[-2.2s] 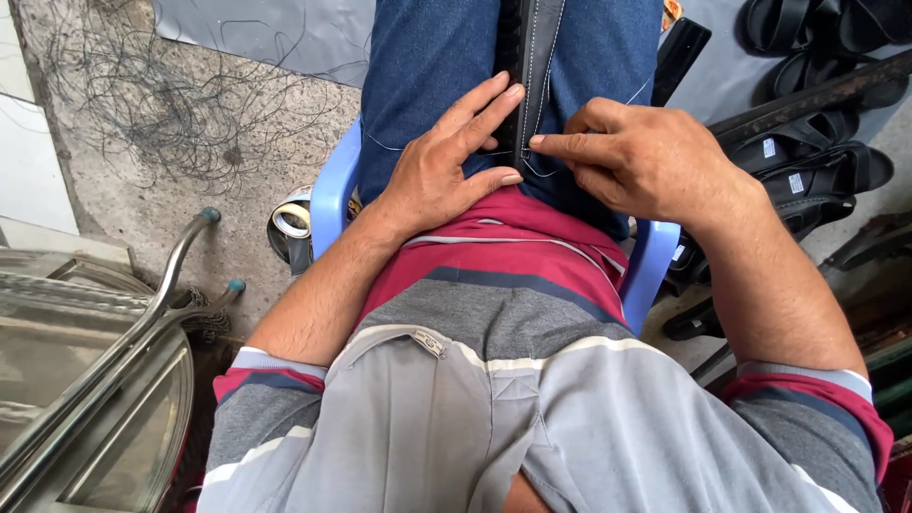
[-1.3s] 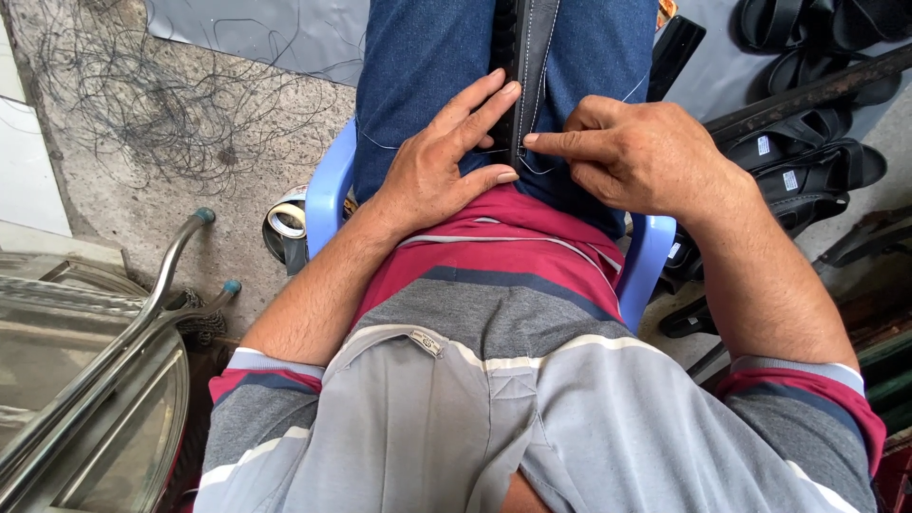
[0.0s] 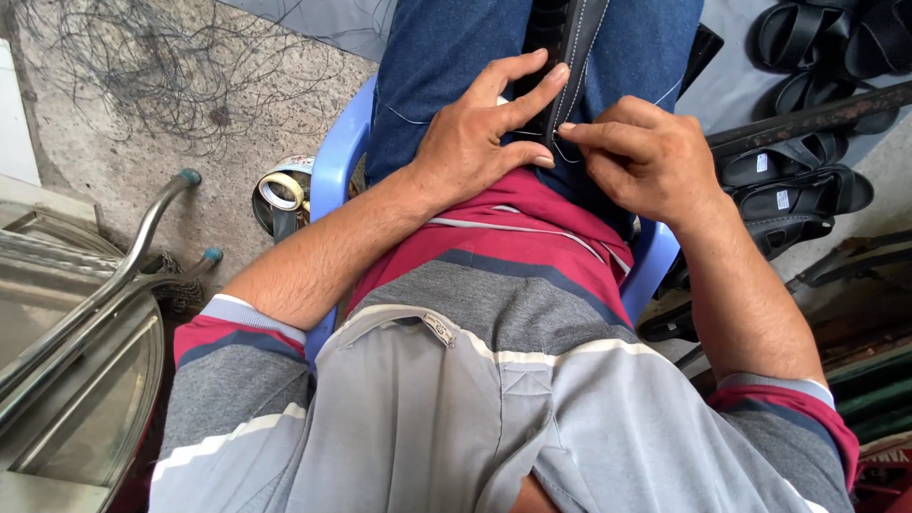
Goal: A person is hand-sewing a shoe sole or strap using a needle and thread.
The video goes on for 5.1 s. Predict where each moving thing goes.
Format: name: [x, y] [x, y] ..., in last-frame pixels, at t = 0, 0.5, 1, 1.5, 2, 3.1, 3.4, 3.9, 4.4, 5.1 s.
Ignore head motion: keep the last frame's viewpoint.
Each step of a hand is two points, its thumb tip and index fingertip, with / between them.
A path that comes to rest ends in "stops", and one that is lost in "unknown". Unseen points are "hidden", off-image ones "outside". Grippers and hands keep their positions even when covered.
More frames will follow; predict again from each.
black sandal with white stitching: [564, 57] [554, 48] [560, 52] [586, 52] [592, 51] [608, 57] stops
sewing awl with metal needle: hidden [558, 133] [552, 132] [566, 141] hidden [642, 182] [604, 164] [617, 160] [631, 155] [590, 137]
white sewing thread: [567, 158] [567, 158] [512, 145] [560, 148] [661, 111] [605, 146] [572, 149] [608, 154] [576, 156] [561, 167]
left hand: [549, 163]/[562, 75] [563, 163]/[579, 71] [486, 157]/[487, 151] [528, 150]/[541, 130] [503, 147]/[572, 84] [576, 154]/[584, 139] [557, 148]/[569, 138] [540, 180]/[546, 174] stops
right hand: [593, 144]/[565, 130] [584, 135]/[585, 132] [578, 159]/[572, 132] [576, 155]/[564, 125] [589, 164]/[564, 117] [631, 204]/[627, 119] [573, 161]/[574, 155] [654, 162]/[643, 161] [621, 160]/[626, 125] [577, 133]/[578, 122]

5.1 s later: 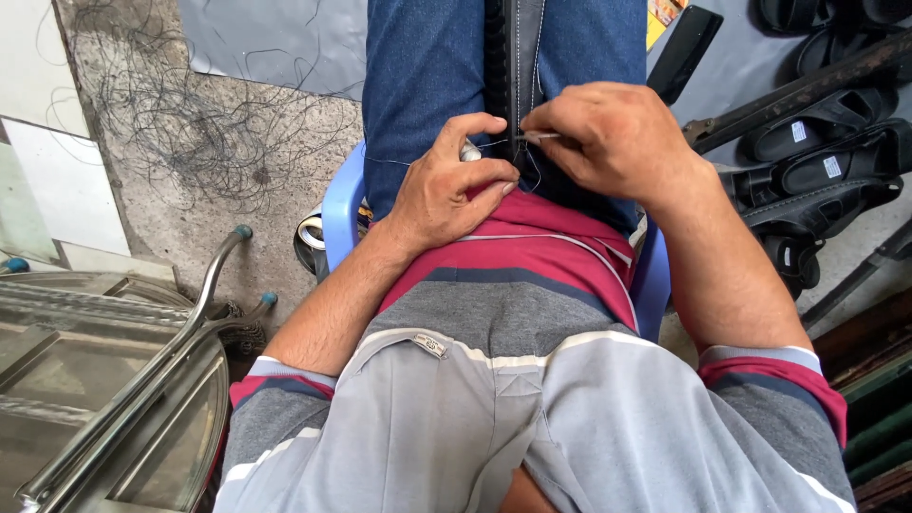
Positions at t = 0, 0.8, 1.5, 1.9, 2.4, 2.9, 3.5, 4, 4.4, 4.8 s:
black sandal with white stitching: [514, 68] [514, 68] [514, 68] [514, 68] [508, 56] [509, 58] [507, 64] [508, 55] [484, 59] [499, 47]
sewing awl with metal needle: [544, 135] [559, 105] [563, 134] [560, 134] [528, 128] [527, 128] [525, 128] [523, 129] [511, 130] [515, 133]
white sewing thread: [532, 168] [428, 223] [501, 147] [497, 144] [536, 150] [536, 150] [536, 150] [536, 150] [490, 149] [502, 139]
left hand: [509, 182]/[513, 177] [438, 222]/[458, 245] [481, 159]/[496, 117] [354, 98]/[349, 110] [512, 165]/[503, 73] [511, 164]/[504, 78] [523, 165]/[515, 76] [535, 165]/[526, 70] [444, 170]/[450, 167] [491, 145]/[495, 120]
right hand: [531, 134]/[531, 125] [522, 116]/[530, 106] [534, 133]/[535, 126] [587, 150]/[555, 123] [571, 134]/[527, 120] [569, 136]/[527, 121] [560, 129]/[525, 124] [554, 128]/[538, 125] [557, 143]/[525, 125] [544, 148]/[525, 130]

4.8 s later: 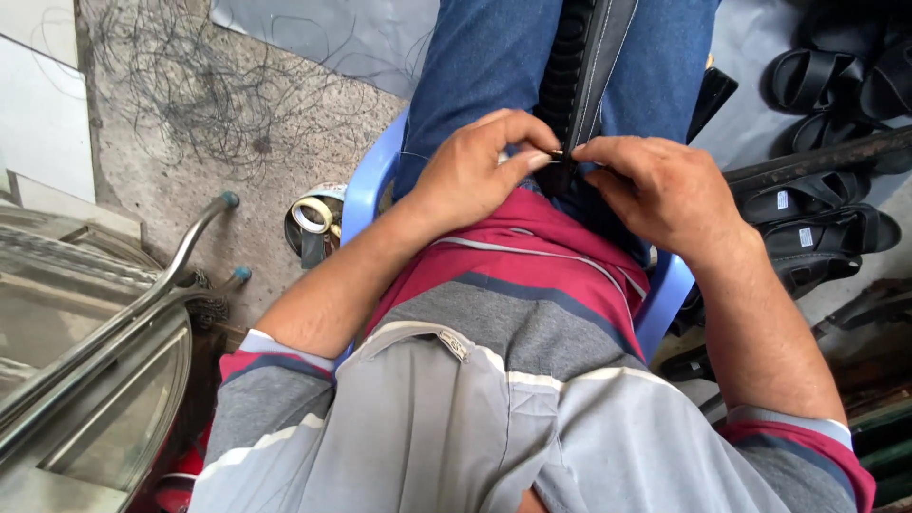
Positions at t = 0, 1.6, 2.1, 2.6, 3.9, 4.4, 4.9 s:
sewing awl with metal needle: [570, 157] [605, 183] [608, 169] [612, 154] [597, 149] [587, 149] [587, 150]
white sewing thread: [553, 160] [564, 177] [604, 162] [563, 160] [531, 152] [579, 170] [579, 170]
left hand: [547, 164]/[557, 141] [556, 191]/[564, 181] [545, 184]/[570, 146] [537, 215]/[557, 228] [524, 124]/[545, 94] [561, 180]/[582, 90] [561, 179]/[581, 93]
right hand: [594, 176]/[582, 156] [579, 194]/[589, 190] outside [592, 146]/[591, 136] [637, 167]/[600, 143] [625, 158]/[593, 141] [627, 162]/[590, 141]

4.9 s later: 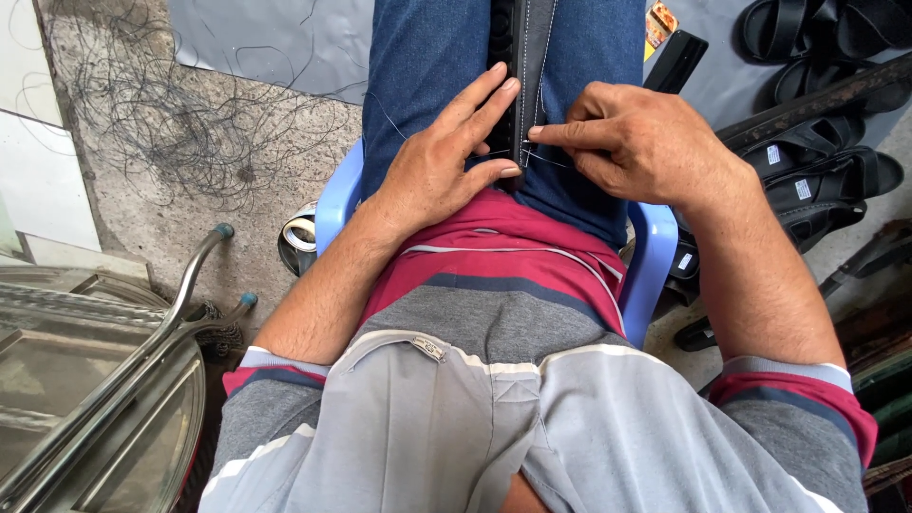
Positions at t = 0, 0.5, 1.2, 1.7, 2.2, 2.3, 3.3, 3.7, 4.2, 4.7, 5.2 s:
sewing awl with metal needle: [534, 141] [528, 141] [518, 140] [519, 139] [526, 142] [525, 141] [619, 127] [613, 160] [596, 150] [579, 140] [562, 131]
white sewing thread: [544, 158] [544, 158] [544, 158] [493, 158] [509, 149] [512, 150] [566, 135] [568, 137] [530, 148] [572, 137] [520, 159]
left hand: [513, 173]/[514, 86] [520, 176]/[517, 88] [520, 175]/[517, 84] [443, 176]/[446, 175] [476, 146]/[483, 109] [480, 160]/[496, 112] [523, 171]/[534, 101] [546, 148]/[547, 139] [515, 165]/[520, 159] [502, 191]/[508, 184] [482, 165]/[493, 152]
right hand: [576, 147]/[534, 131] [559, 152]/[534, 132] [539, 136]/[526, 135] [548, 143]/[527, 133] [541, 155]/[526, 117] [540, 154]/[526, 118] [645, 147]/[611, 110] [596, 196]/[589, 99] [552, 134]/[564, 141] [893, 88]/[879, 108] [548, 130]/[545, 123]

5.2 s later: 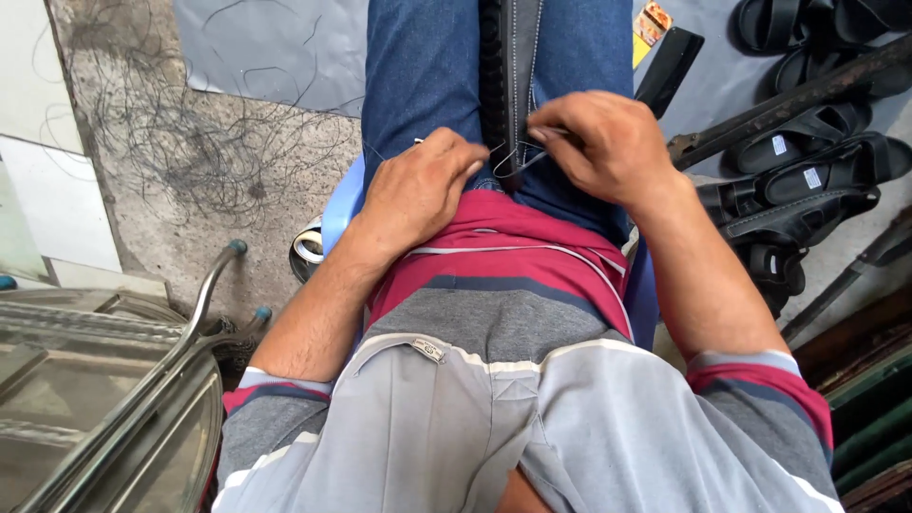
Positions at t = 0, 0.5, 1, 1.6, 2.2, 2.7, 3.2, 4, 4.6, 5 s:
sewing awl with metal needle: [550, 131] [555, 126] [570, 141] [526, 129] [526, 131] [529, 136] [527, 129] [519, 126] [521, 132] hidden
white sewing thread: [513, 161] [495, 142] [492, 145] [542, 146] [542, 146] [542, 146] [542, 146] [490, 151] [497, 140] [521, 137]
left hand: [475, 168]/[485, 156] [503, 179]/[495, 108] [457, 155]/[475, 133] [509, 164]/[500, 76] [507, 162]/[500, 79] [522, 162]/[509, 81] [523, 159]/[507, 78] [442, 182]/[443, 180] [483, 142]/[473, 114] [477, 152]/[526, 88]
right hand: [536, 131]/[533, 124] [532, 122]/[528, 115] [546, 153]/[537, 132] [567, 131]/[526, 119] [570, 133]/[522, 122] [563, 135]/[531, 121] [552, 127]/[526, 123] [541, 134]/[525, 121] [540, 142]/[517, 108] [561, 146]/[522, 116]

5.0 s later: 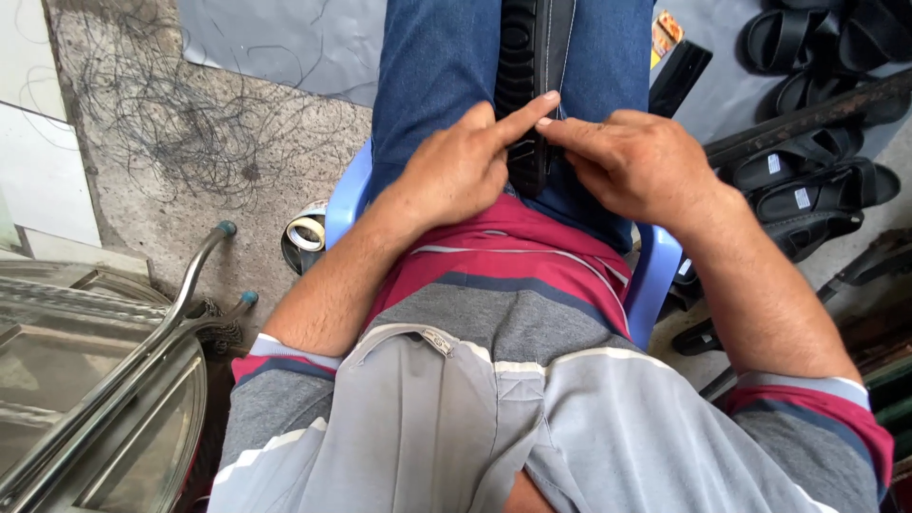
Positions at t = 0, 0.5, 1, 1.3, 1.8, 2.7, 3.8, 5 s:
sewing awl with metal needle: hidden hidden hidden [564, 147] [568, 142] [576, 133] [552, 127] [549, 127]
white sewing thread: [543, 145] [571, 144] [561, 142] [546, 155] [588, 135] [516, 143] [550, 142] [550, 142]
left hand: [495, 156]/[552, 96] [542, 169]/[554, 101] [551, 148]/[554, 139] [533, 181]/[540, 171] [497, 180]/[521, 142] [526, 177]/[517, 104] [530, 167]/[535, 78] [527, 171]/[527, 75]
right hand: [580, 157]/[545, 124] [655, 152]/[616, 116] [574, 140]/[567, 141] [550, 160]/[568, 153] outside/[892, 90] [553, 120]/[552, 114] [589, 137]/[553, 119] [590, 136]/[548, 120]

